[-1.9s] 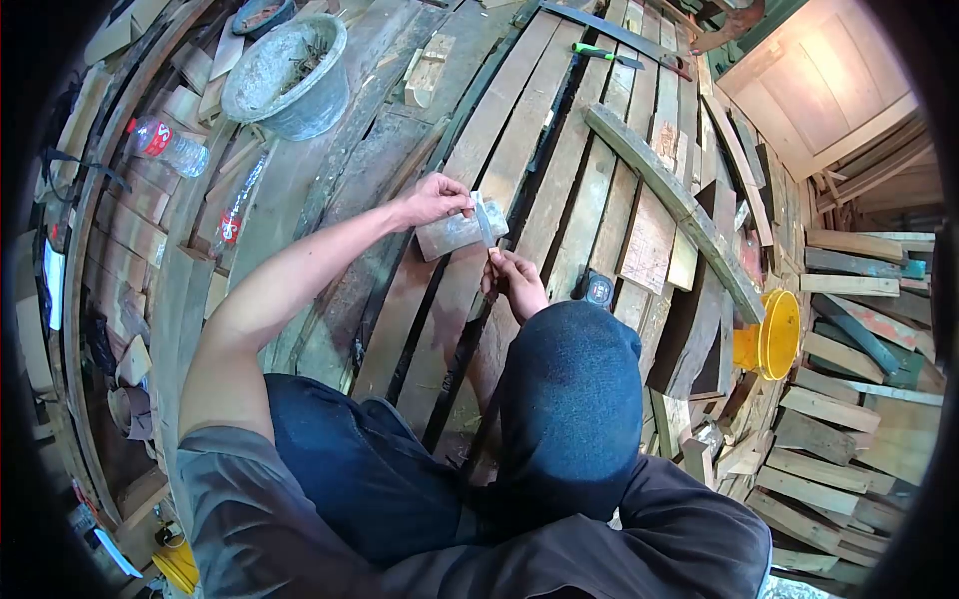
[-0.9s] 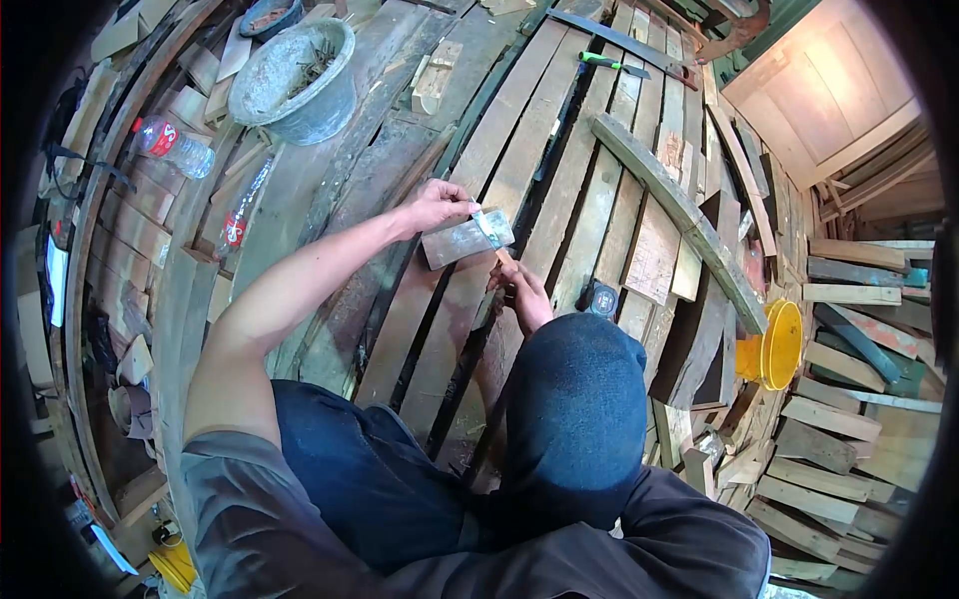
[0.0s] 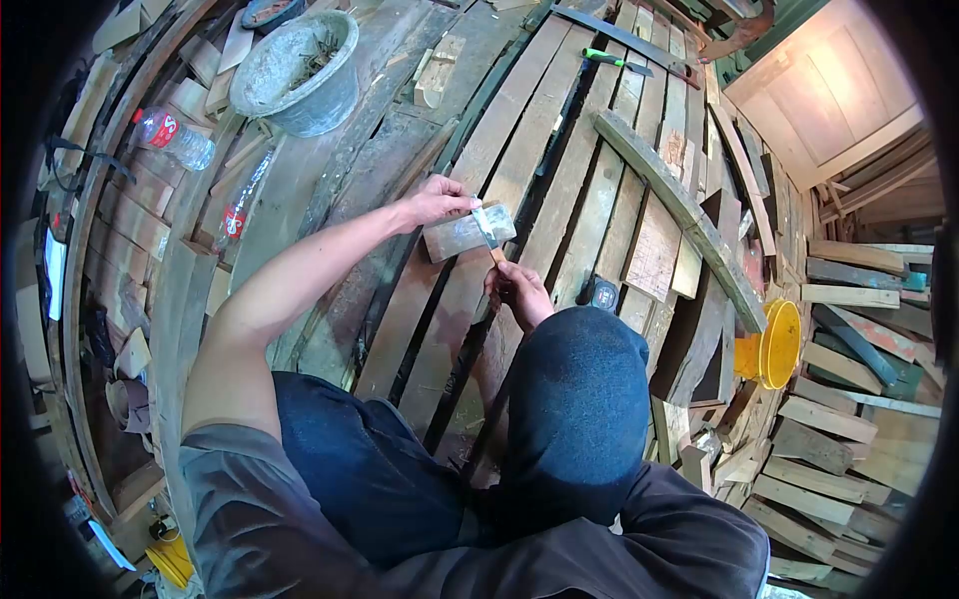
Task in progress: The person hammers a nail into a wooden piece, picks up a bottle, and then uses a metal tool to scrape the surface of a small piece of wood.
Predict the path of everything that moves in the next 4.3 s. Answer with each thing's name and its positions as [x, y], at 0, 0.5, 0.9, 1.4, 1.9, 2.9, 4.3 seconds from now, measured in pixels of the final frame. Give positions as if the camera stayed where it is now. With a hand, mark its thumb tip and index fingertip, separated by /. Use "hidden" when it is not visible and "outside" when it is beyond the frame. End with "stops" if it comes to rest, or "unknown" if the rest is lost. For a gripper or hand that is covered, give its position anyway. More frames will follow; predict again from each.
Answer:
small knife with wooden handle: [491, 240] [497, 241] [492, 237] [493, 237] [490, 240] [495, 246] [476, 255]
left hand: [481, 204]/[471, 213] [480, 203]/[472, 212] [478, 212]/[473, 220] [478, 215]/[474, 220] [475, 217]/[466, 226] [446, 209]/[437, 216] [457, 224]/[443, 235]
right hand: [503, 262]/[490, 281] [512, 259]/[500, 277] [500, 261]/[490, 276] [502, 260]/[508, 247] [503, 263]/[502, 257] [503, 273]/[513, 274] [486, 275]/[499, 268]

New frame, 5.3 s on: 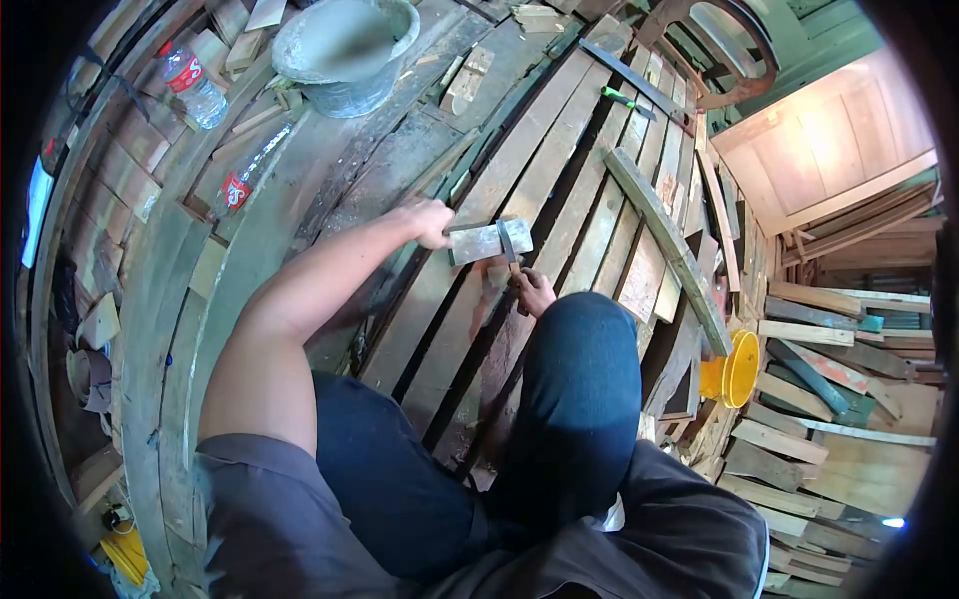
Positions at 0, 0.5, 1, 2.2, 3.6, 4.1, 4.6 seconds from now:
small knife with wooden handle: [509, 253] [522, 241] [554, 209] [524, 212] [497, 217] [508, 221] [500, 267]
left hand: [449, 245]/[437, 227] [437, 197]/[428, 195] [449, 207]/[440, 204] [511, 204]/[498, 219] [501, 222]/[496, 233] [485, 196]/[473, 188] [494, 275]/[497, 262]
right hand: [514, 268]/[509, 278] [535, 255]/[538, 272] [565, 232]/[565, 249] [527, 217]/[519, 229] [502, 249]/[498, 257] [518, 248]/[512, 251] [515, 279]/[503, 276]

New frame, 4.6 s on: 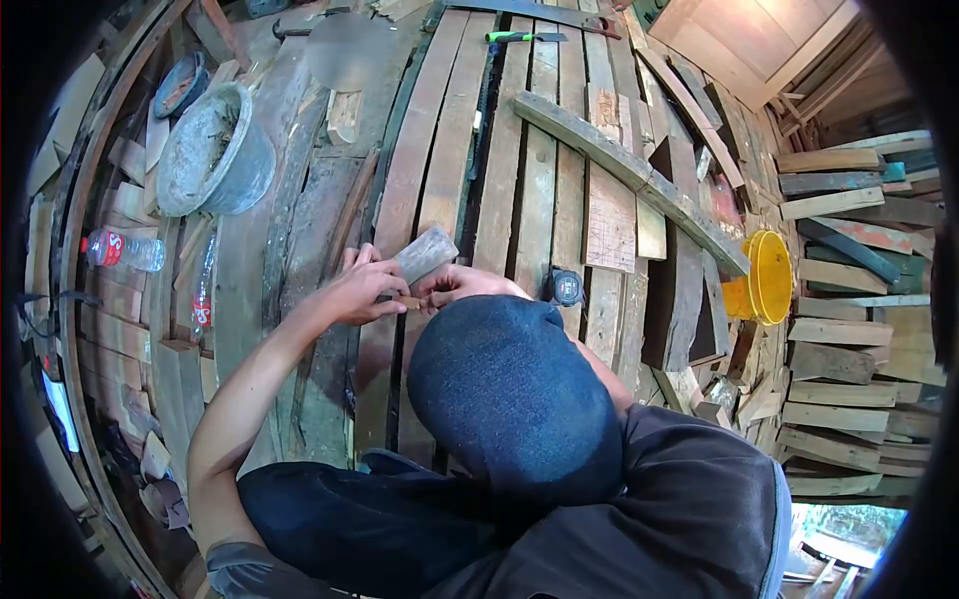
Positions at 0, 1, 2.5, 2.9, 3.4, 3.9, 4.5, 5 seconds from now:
small knife with wooden handle: [408, 301] [378, 264] [397, 278] [395, 279] [396, 267] [392, 274] [413, 264] [398, 270]
left hand: [401, 313]/[403, 297] [381, 272]/[371, 265] [391, 285]/[390, 272] [387, 285]/[390, 267] [387, 273]/[387, 268] [382, 280]/[384, 268] [364, 248]/[356, 244] [373, 247]/[378, 254]
right hand: [428, 307]/[417, 306] [441, 264]/[441, 266] [416, 283]/[418, 273] [412, 285]/[421, 280] [417, 275]/[423, 272] [415, 282]/[417, 276] [426, 281]/[424, 296] [412, 287]/[410, 305]

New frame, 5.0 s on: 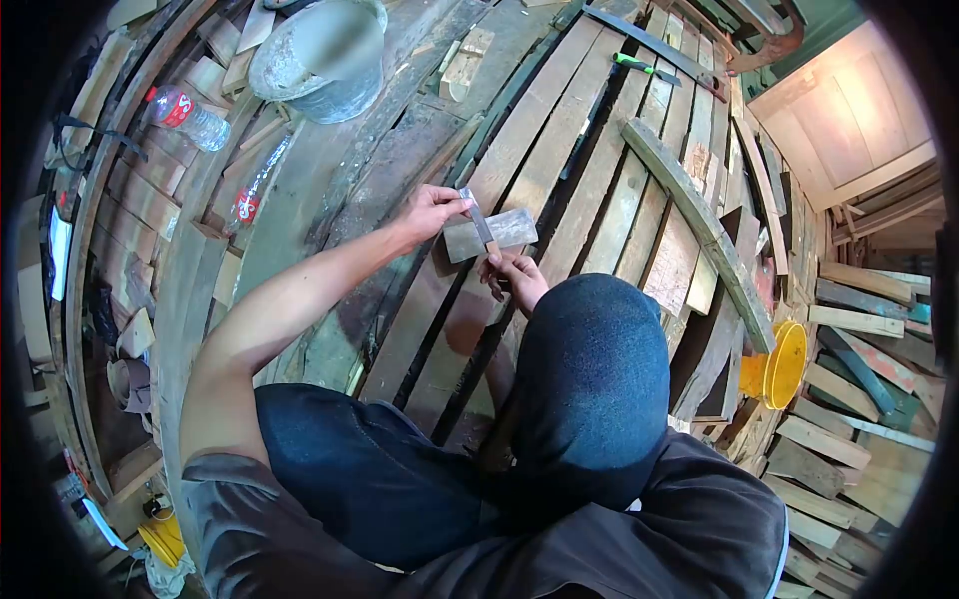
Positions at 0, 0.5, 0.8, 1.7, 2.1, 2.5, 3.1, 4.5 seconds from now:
small knife with wooden handle: [485, 234] [490, 236] [500, 238] [492, 254] [489, 254] [491, 248] stops
left hand: [472, 203]/[471, 212] [471, 206]/[478, 215] [449, 229]/[450, 210] [451, 241]/[446, 226] [452, 239]/[446, 225] [453, 240]/[444, 227] [451, 241]/[444, 227] [453, 267]/[444, 227]
right hand: [493, 254]/[482, 271] [498, 255]/[483, 265] [507, 256]/[503, 257] [488, 277]/[494, 283] [495, 271]/[494, 293] [498, 263]/[497, 286] [500, 270]/[499, 292] [501, 262]/[497, 283]

